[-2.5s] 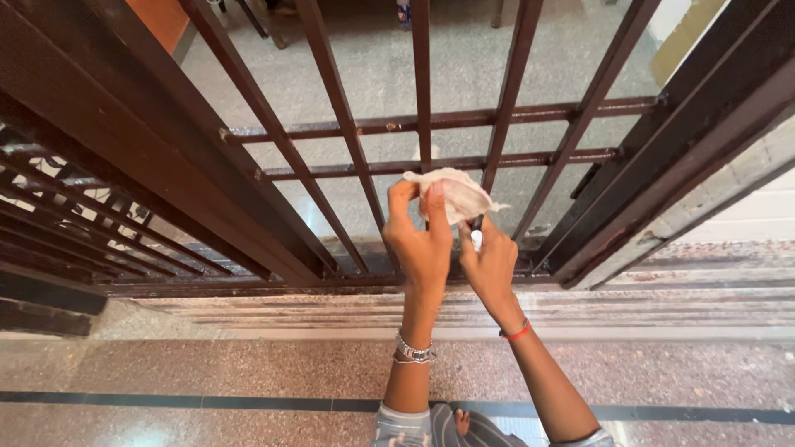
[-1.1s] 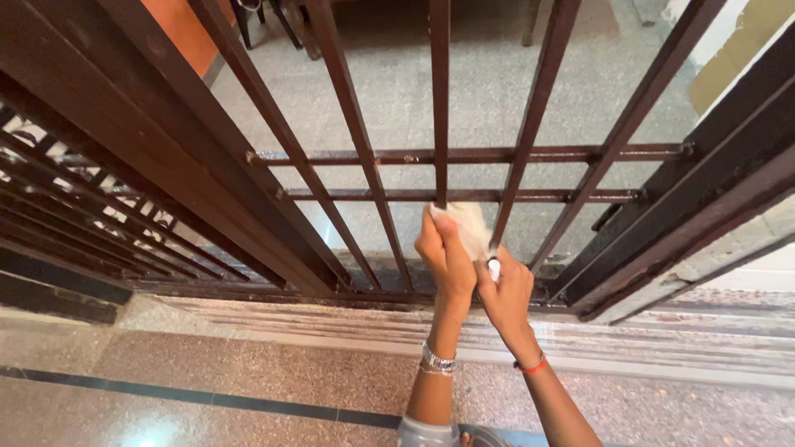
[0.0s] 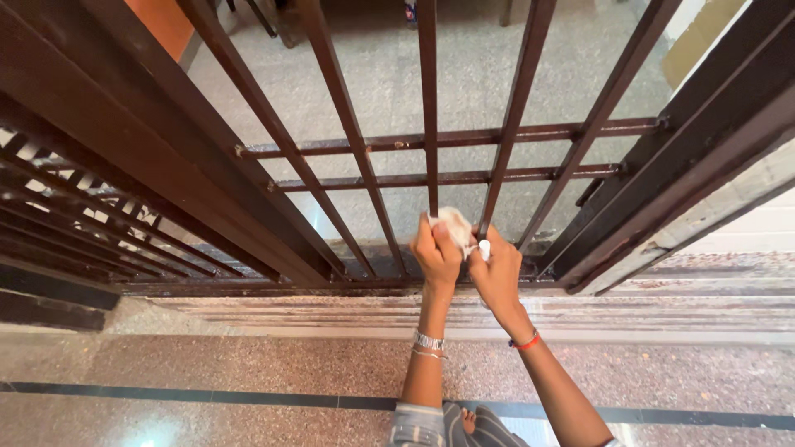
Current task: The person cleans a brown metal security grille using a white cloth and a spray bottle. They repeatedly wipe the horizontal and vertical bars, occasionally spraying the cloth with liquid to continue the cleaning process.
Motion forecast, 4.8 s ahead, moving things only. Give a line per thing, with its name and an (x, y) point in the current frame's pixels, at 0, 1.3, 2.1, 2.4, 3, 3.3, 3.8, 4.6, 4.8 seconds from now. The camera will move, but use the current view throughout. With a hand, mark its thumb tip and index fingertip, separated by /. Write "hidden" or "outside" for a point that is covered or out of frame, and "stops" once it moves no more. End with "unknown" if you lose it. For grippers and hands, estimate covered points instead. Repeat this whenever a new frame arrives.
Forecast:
white cloth: (456, 228) (447, 280) (445, 268) (454, 206) (448, 241) (458, 222) (455, 231) (414, 282) (362, 221)
left hand: (440, 219)/(438, 213) (424, 255)/(442, 265) (443, 272)/(428, 257) (437, 207)/(436, 205) (435, 243)/(432, 233) (442, 214)/(437, 209) (440, 232)/(443, 230) (399, 282)/(391, 269) (357, 236)/(335, 219)

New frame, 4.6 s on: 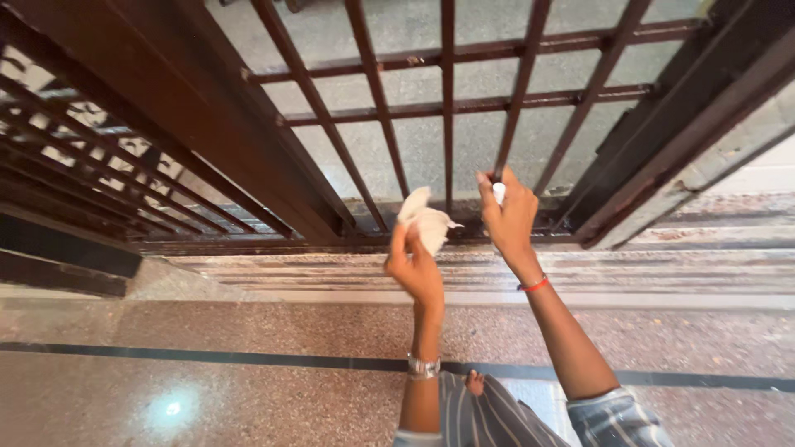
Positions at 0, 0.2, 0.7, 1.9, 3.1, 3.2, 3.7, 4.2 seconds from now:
white cloth: (427, 222) (376, 148) (422, 169) (432, 214) (488, 112) (496, 118) (479, 141) (473, 203)
small clear spray bottle with white top: (499, 194) (500, 193) (500, 194) (505, 193) hidden hidden (504, 197) (496, 227)
left hand: (413, 222)/(405, 209) (371, 163)/(349, 146) (412, 165)/(413, 171) (427, 211)/(414, 213) (480, 123)/(442, 90) (486, 121)/(446, 94) (456, 128)/(456, 127) (462, 195)/(461, 193)
right hand: (482, 174)/(487, 178) (482, 174)/(487, 180) (481, 174)/(486, 179) (489, 173)/(493, 174) (485, 186)/(497, 176) (483, 190)/(497, 185) (491, 181)/(495, 175) (486, 218)/(488, 203)

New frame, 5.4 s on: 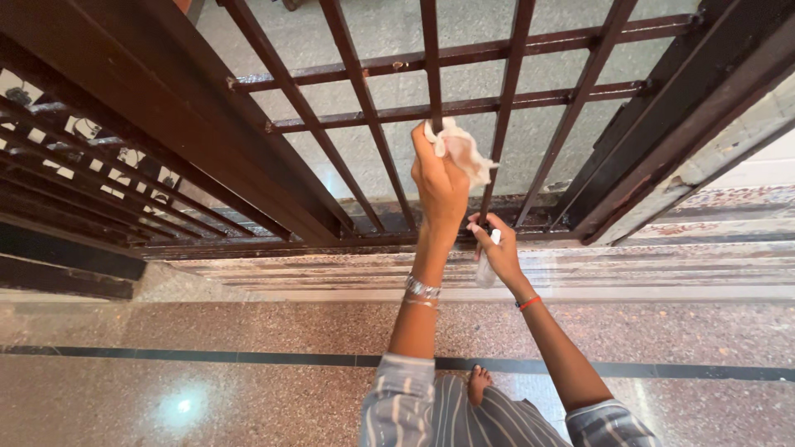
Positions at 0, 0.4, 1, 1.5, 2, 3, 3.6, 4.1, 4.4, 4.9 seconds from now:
white cloth: (461, 151) (462, 202) (466, 249) (533, 136) (504, 201) (588, 112) (532, 220) (517, 225) (445, 226) (502, 147)
small clear spray bottle with white top: (489, 256) (489, 253) (495, 243) (509, 238) (527, 232) (517, 204) (532, 207) (553, 211) (562, 128) (551, 134)
left hand: (438, 146)/(429, 117) (449, 201)/(443, 183) (454, 249)/(446, 234) (512, 120)/(502, 113) (495, 188)/(485, 183) (537, 137)/(531, 129) (528, 206)/(526, 201) (522, 216)/(523, 213) (437, 229)/(444, 216) (499, 143)/(504, 133)
right hand: (474, 228)/(471, 221) (475, 228)/(473, 224) (475, 227)/(473, 221) (469, 226)/(471, 220) (518, 213)/(549, 193) (504, 196)/(511, 193) (493, 262)/(507, 248) (545, 181)/(578, 138) (541, 104)/(603, 54) (543, 115)/(595, 56)

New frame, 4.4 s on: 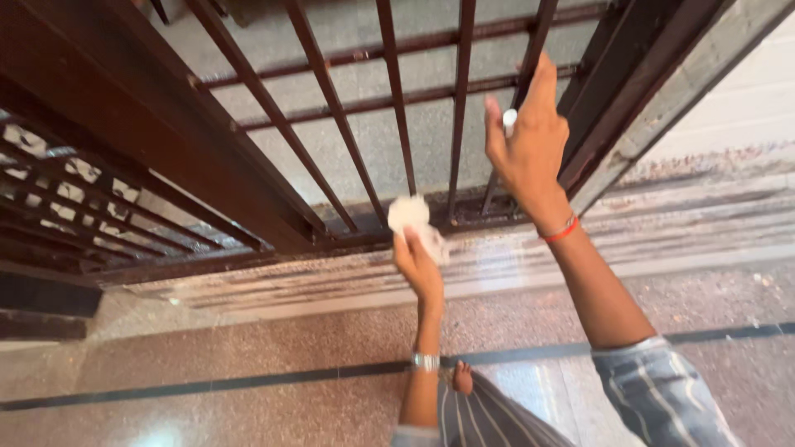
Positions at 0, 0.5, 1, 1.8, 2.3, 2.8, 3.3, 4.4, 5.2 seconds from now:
white cloth: (417, 226) (461, 145) (460, 215) (462, 209) (466, 144) (447, 220) (426, 151) (389, 202) (427, 193)
small clear spray bottle with white top: (509, 122) (501, 128) (502, 124) (505, 133) (501, 129) (499, 131) (504, 130) (498, 127) (508, 140)
left hand: (410, 229)/(415, 217) (457, 141)/(461, 133) (453, 211)/(455, 202) (457, 201)/(462, 193) (455, 147)/(460, 135) (442, 213)/(451, 208) (409, 147)/(398, 129) (365, 184)/(360, 172) (411, 175)/(419, 174)
right hand: (489, 103)/(534, 55) (492, 113)/(528, 57) (497, 116)/(536, 61) (499, 114)/(533, 68) (498, 115)/(536, 70) (503, 121)/(536, 62) (504, 115)/(539, 62) (508, 119)/(533, 59) (501, 120)/(523, 71)

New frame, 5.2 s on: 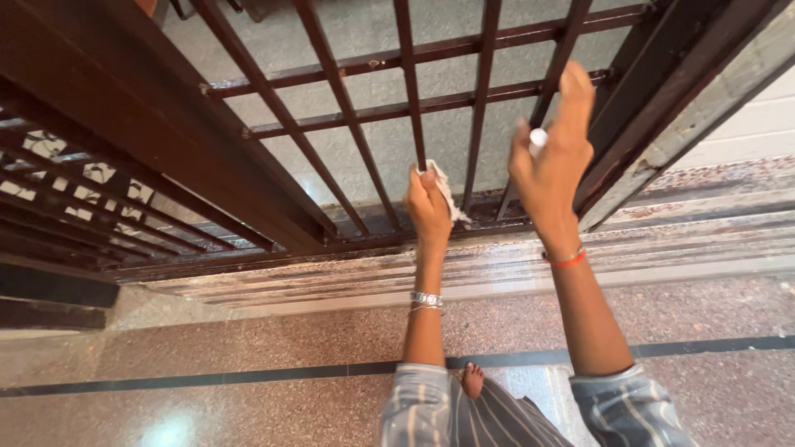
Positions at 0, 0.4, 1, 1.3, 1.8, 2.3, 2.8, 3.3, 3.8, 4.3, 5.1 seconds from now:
white cloth: (442, 190) (446, 225) (445, 187) (438, 159) (444, 215) (444, 148) (444, 218) (447, 162) (441, 213) (444, 186) (446, 178)
small clear spray bottle with white top: (537, 140) (477, 198) stops
left hand: (427, 171)/(435, 169) (438, 216)/(437, 206) (435, 189)/(427, 173) (418, 137)/(425, 133) (451, 224)/(432, 211) (425, 136)/(421, 128) (434, 207)/(434, 201) (417, 138)/(431, 156) (443, 218)/(433, 205) (431, 177)/(427, 162) (426, 166)/(428, 147)
right hand: (529, 118)/(559, 66) (458, 177)/(468, 177) (462, 180)/(468, 182) (460, 193)/(464, 173) (461, 180)/(466, 179) (462, 183)/(467, 174) (458, 180)/(463, 180) (461, 194)/(466, 174) (459, 182)/(463, 183) stops

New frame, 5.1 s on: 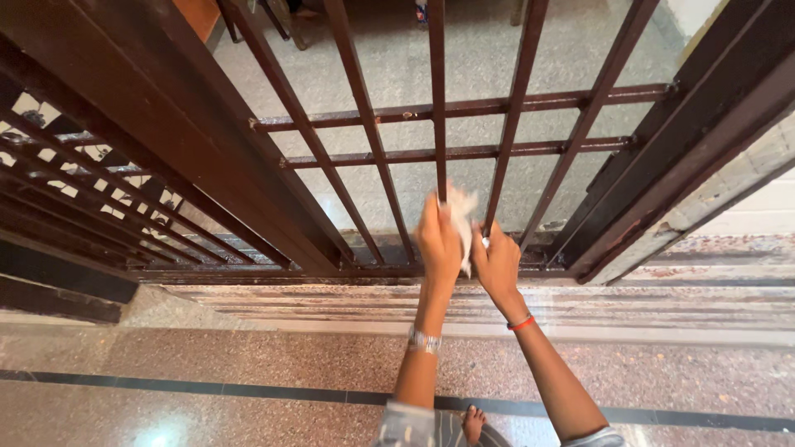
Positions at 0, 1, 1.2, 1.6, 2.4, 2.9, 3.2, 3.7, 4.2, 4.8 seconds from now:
white cloth: (461, 220) (457, 221) (461, 221) (459, 226) (460, 217) (456, 228) (455, 225) (456, 228) (470, 173) (465, 209)
left hand: (442, 207)/(446, 189) (449, 227)/(433, 195) (451, 225)/(437, 205) (453, 235)/(439, 220) (456, 225)/(451, 215) (454, 233)/(441, 229) (454, 225)/(436, 218) (454, 233)/(441, 227) (456, 168)/(449, 163) (444, 200)/(453, 203)
right hand: (475, 227)/(477, 229) (477, 227)/(482, 230) (478, 229)/(481, 223) (477, 225)/(481, 224) (479, 226)/(482, 224) (478, 225)/(481, 229) (479, 231)/(487, 235) (482, 233)/(484, 231) (480, 233)/(485, 231) (483, 234)/(490, 218)

